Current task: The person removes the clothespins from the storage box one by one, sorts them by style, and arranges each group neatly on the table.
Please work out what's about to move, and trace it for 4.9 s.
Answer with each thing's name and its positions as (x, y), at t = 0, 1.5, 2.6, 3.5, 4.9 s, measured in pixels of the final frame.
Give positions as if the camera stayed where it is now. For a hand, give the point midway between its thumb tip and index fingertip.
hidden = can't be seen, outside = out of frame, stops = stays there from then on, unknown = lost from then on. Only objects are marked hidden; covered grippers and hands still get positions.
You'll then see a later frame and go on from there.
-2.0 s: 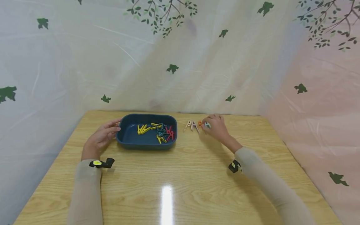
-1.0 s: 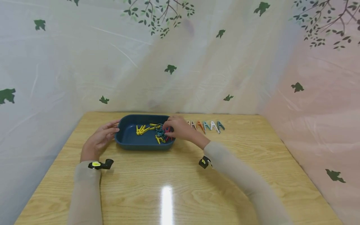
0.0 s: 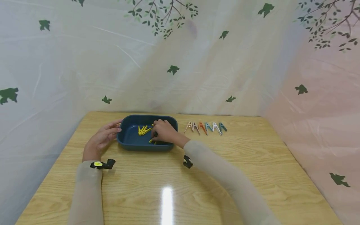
yellow clothespin: (152, 141) (159, 139) (188, 131) (190, 136) (188, 137)
right hand: (153, 140) (163, 136) (194, 131) (196, 137) (193, 143)

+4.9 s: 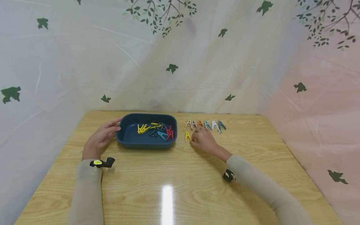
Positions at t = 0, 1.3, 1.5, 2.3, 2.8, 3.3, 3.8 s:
right hand: (192, 142) (191, 141) (191, 141) (184, 131) (171, 127) (164, 134) (163, 135)

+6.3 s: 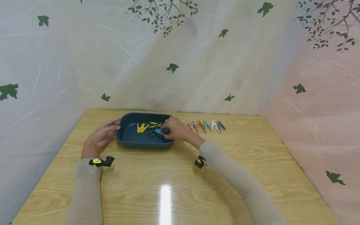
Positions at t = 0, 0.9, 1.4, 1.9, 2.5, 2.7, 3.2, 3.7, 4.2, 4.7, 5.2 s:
light blue clothespin: (160, 132) (176, 124) (187, 124) (191, 128) (194, 132) (194, 134) (193, 135) stops
right hand: (163, 133) (179, 125) (190, 125) (195, 129) (196, 134) (196, 135) (195, 137) (194, 138) (192, 139) (191, 139) (190, 137)

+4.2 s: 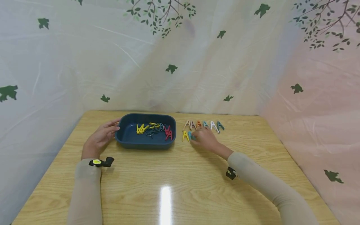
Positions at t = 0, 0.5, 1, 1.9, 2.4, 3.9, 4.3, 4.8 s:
right hand: (191, 139) (190, 139) (189, 137) (173, 127) (166, 133) (161, 138) (160, 137) (164, 134)

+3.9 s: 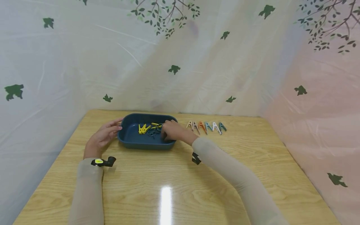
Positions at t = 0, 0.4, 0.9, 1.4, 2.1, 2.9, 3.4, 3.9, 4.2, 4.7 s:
red clothespin: hidden hidden hidden (169, 133) (172, 129) (186, 123) (197, 129) (199, 134) stops
right hand: (163, 139) (162, 138) (167, 134) (171, 132) (175, 126) (191, 121) (201, 127) (203, 133) (204, 136) (206, 139)

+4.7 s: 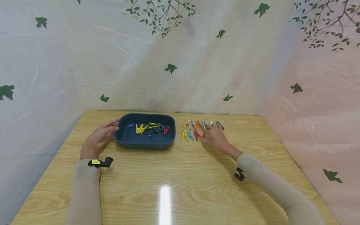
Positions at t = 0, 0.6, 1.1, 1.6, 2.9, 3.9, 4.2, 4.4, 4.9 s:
right hand: (204, 138) (201, 142) (201, 142) (200, 142) (171, 125) (166, 130) (166, 129) (165, 129) (165, 135)

